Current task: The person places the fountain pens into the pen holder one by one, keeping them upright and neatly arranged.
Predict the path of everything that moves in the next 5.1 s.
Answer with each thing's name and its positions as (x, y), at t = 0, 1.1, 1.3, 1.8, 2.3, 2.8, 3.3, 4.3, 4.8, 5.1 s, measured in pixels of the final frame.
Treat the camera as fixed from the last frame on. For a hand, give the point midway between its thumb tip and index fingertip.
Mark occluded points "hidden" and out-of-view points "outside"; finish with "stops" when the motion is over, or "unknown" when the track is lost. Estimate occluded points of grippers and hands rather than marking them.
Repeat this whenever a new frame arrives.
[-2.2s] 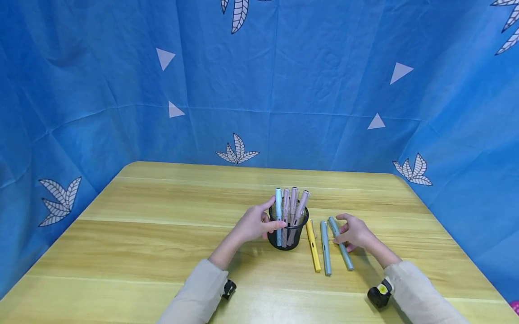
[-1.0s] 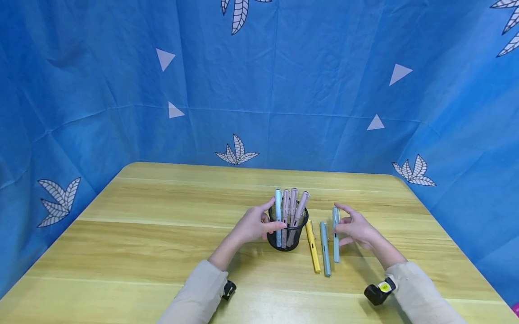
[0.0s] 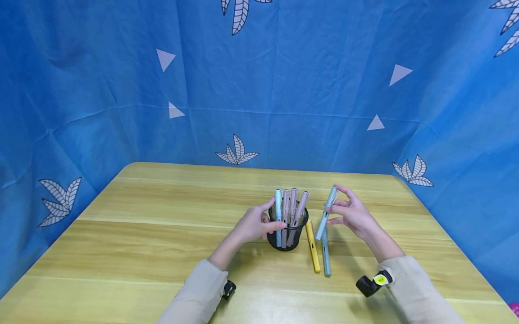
pale teal fountain pen: (326, 213) (313, 200) (311, 198) (305, 198) (301, 201) (293, 206) (287, 213) (283, 218) stops
right hand: (331, 196) (323, 182) (321, 180) (316, 178) (309, 180) (299, 185) (291, 191) (287, 197) (285, 198) (289, 197)

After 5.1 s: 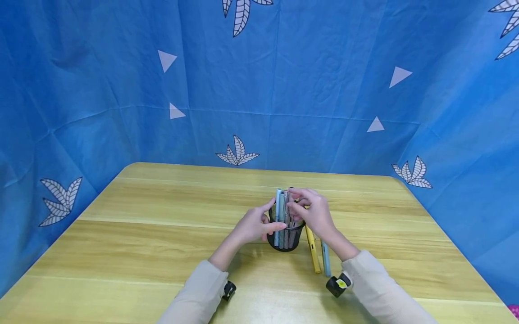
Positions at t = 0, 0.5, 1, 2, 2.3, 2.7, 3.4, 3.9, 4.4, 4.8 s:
right hand: (290, 197) (297, 199) (304, 201) (318, 209) (320, 213) (322, 216) (322, 224) (322, 227) (322, 229) (321, 232)

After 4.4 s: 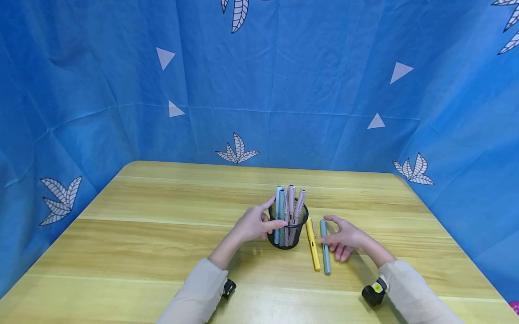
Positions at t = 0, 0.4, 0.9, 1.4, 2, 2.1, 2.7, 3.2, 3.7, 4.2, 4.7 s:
pale teal fountain pen: (326, 247) (326, 247) (327, 247) (328, 240) (329, 230) (329, 227) (326, 210) (314, 201) (312, 196) (310, 197) (305, 204)
right hand: (323, 226) (322, 229) (323, 230) (325, 223) (328, 211) (328, 209) (329, 192) (323, 182) (323, 176) (318, 178) (309, 183)

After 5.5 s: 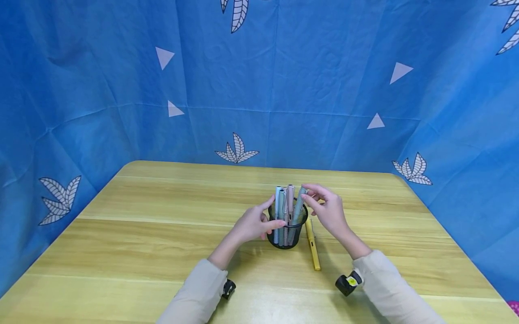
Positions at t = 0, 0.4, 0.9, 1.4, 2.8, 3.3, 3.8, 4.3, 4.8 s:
yellow fountain pen: (313, 244) (313, 244) (313, 244) (313, 244) (313, 244) (313, 244) (313, 244) (318, 238) (318, 232)
right hand: (303, 191) (301, 194) (309, 193) (311, 208) (309, 224) (307, 225) (307, 226) (312, 223) (315, 213)

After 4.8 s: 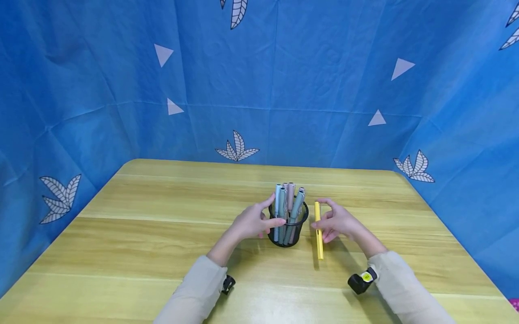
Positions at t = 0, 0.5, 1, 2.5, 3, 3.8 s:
yellow fountain pen: (319, 230) (321, 221) (320, 211) (307, 198) (298, 210) (292, 217)
right hand: (315, 211) (321, 201) (323, 190) (314, 179) (303, 187) (298, 195)

